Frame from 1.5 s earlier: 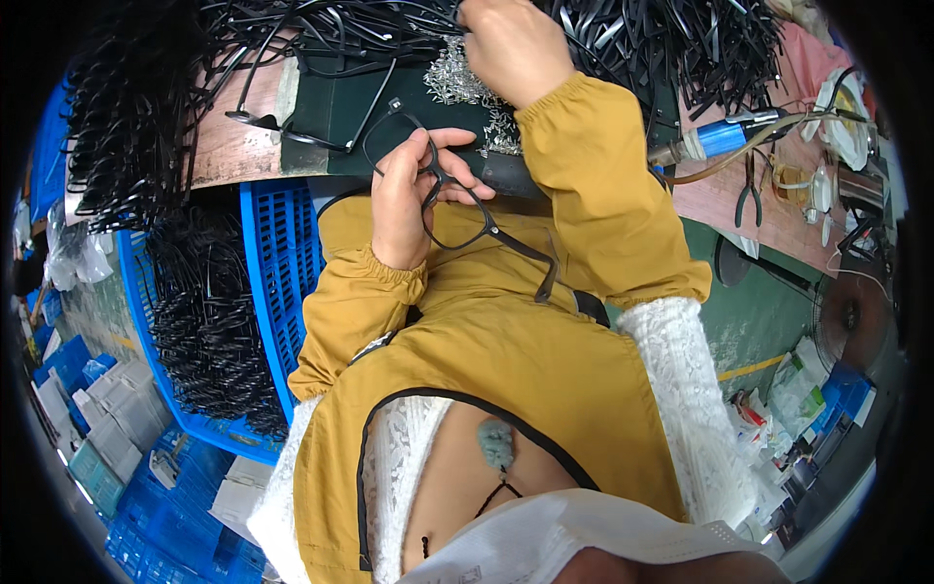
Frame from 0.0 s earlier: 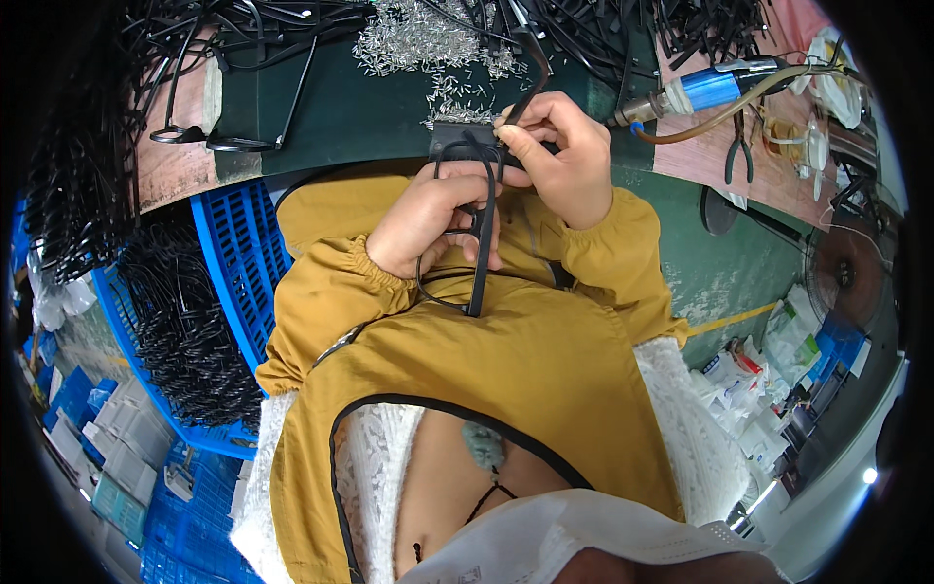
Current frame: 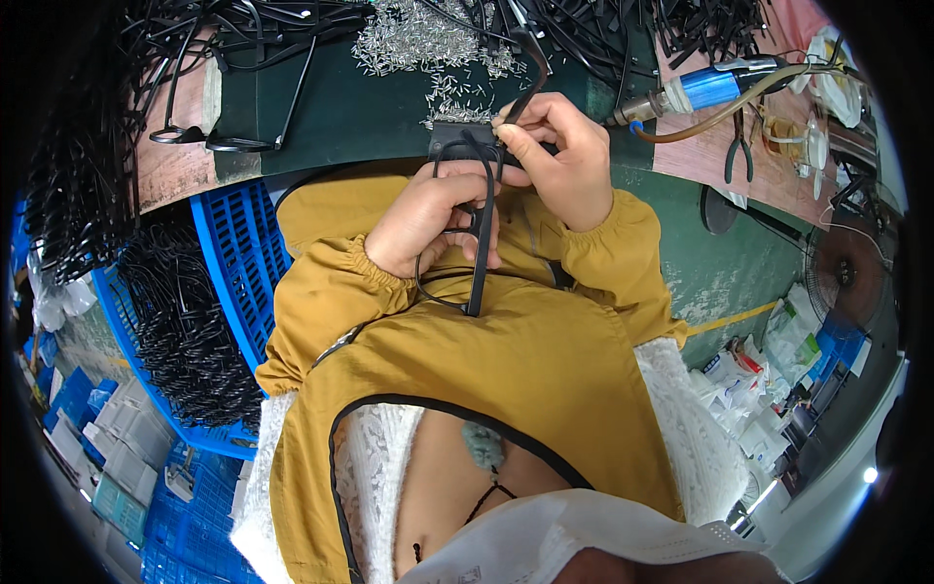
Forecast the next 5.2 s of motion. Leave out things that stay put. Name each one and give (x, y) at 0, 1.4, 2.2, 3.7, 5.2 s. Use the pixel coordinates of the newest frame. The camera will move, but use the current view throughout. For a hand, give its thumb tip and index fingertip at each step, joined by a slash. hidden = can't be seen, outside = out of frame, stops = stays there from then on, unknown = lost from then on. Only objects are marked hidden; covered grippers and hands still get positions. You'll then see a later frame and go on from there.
black eyeglass frame: (464, 226) (475, 243) (468, 242) (415, 195) (457, 234)
blue and black electric screwdriver: (708, 89) (650, 115) (637, 110) (666, 60) (667, 88)
black eyeglass temple arm: (537, 76) (395, 119) (392, 115) (387, 65) (523, 335)
left hand: (481, 181)/(519, 177) (480, 183)/(499, 183) (479, 177)/(506, 177) (409, 155)/(470, 128) (463, 206)/(488, 182)
right hand: (509, 132)/(516, 116) (621, 106)/(626, 59) (588, 83)/(599, 90) (623, 13)/(633, 8) (613, 61)/(608, 44)

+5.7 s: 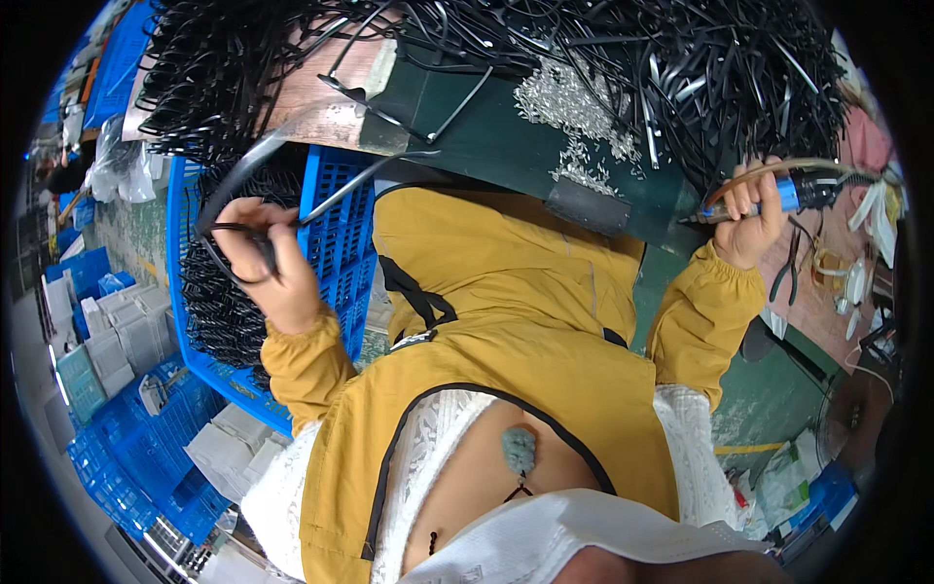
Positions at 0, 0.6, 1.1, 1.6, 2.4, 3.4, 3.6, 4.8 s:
black eyeglass frame: (251, 248) (395, 106) hidden hidden (394, 95) stops
black eyeglass frame: hidden hidden hidden outside (519, 143) (516, 219) (477, 186) (539, 265)
black eyeglass temple arm: hidden hidden hidden hidden (707, 256) (619, 203) (546, 257) (554, 273)
left hand: (274, 210)/(270, 199) (382, 70)/(379, 75) outside outside (542, 142)/(563, 127) (546, 229)/(525, 177) (489, 156)/(510, 150) (568, 239)/(599, 244)
right hand: (766, 171)/(770, 160) (717, 112)/(735, 99) (787, 128)/(788, 123) (776, 122)/(787, 112) (724, 249)/(727, 246) (599, 209)/(600, 186) outside (604, 203)/(606, 198)

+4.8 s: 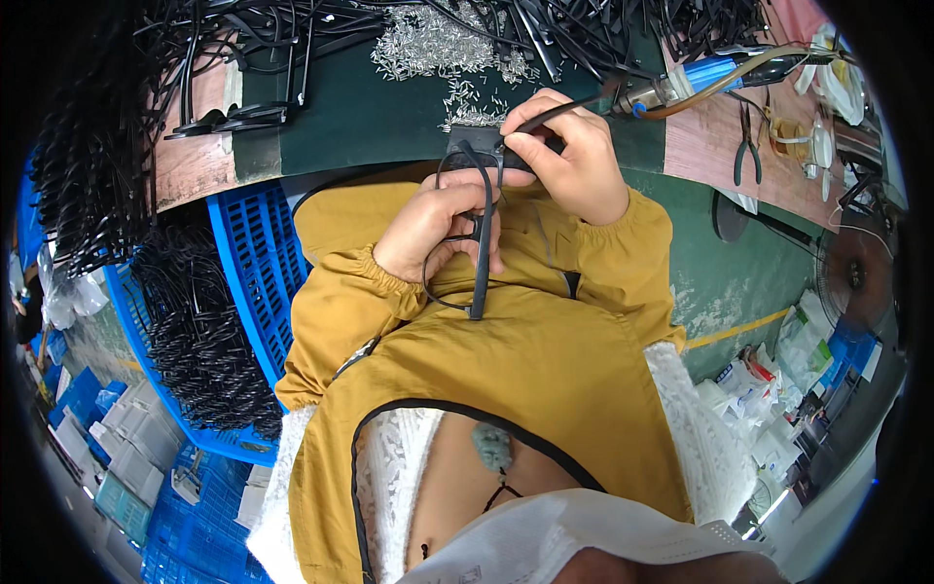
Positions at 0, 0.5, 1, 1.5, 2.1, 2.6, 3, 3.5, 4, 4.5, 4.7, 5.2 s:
blue and black electric screwdriver: (706, 74) (706, 74) (660, 48) (649, 109) (650, 135) (689, 77) (679, 68) (650, 72) (616, 51) (669, 86) (697, 64) (697, 67)
black eyeglass frame: (464, 231) (451, 193) (421, 195) (500, 239) (493, 248) (460, 226) (445, 175) (485, 246) (472, 242) (440, 208) (181, 295) (249, 119)
black eyeglass temple arm: (485, 234) (483, 199) (429, 191) (481, 247) (475, 248) (456, 236) (506, 223) (566, 209) (555, 211) (517, 158) (253, 191) hidden
black eyeglass temple arm: (558, 111) (481, 71) (365, 77) (428, 101) (427, 124) (373, 99) (554, 220) (551, 338) (540, 339) (531, 249) (143, 246) hidden
left hand: (486, 192)/(524, 184) (488, 148)/(506, 125) (419, 134)/(457, 129) (515, 175)/(529, 177) (510, 187)/(529, 189) (454, 171)/(499, 171) (484, 163)/(492, 114) (478, 223)/(511, 187) (476, 214)/(505, 190) (433, 195)/(441, 179) (202, 247)/(180, 234) (229, 88)/(238, 99)
right hand: (513, 138)/(514, 132) (665, 127)/(665, 101) (707, 13)/outside (665, 111)/(640, 44) (628, 134)/(632, 95) (709, 57)/(683, 43) (703, 49)/(669, 36) (647, 33)/(612, 20) (594, 11)/(588, 22) (670, 86)/(639, 69) (708, 46)/(684, 31) (657, 11)/outside

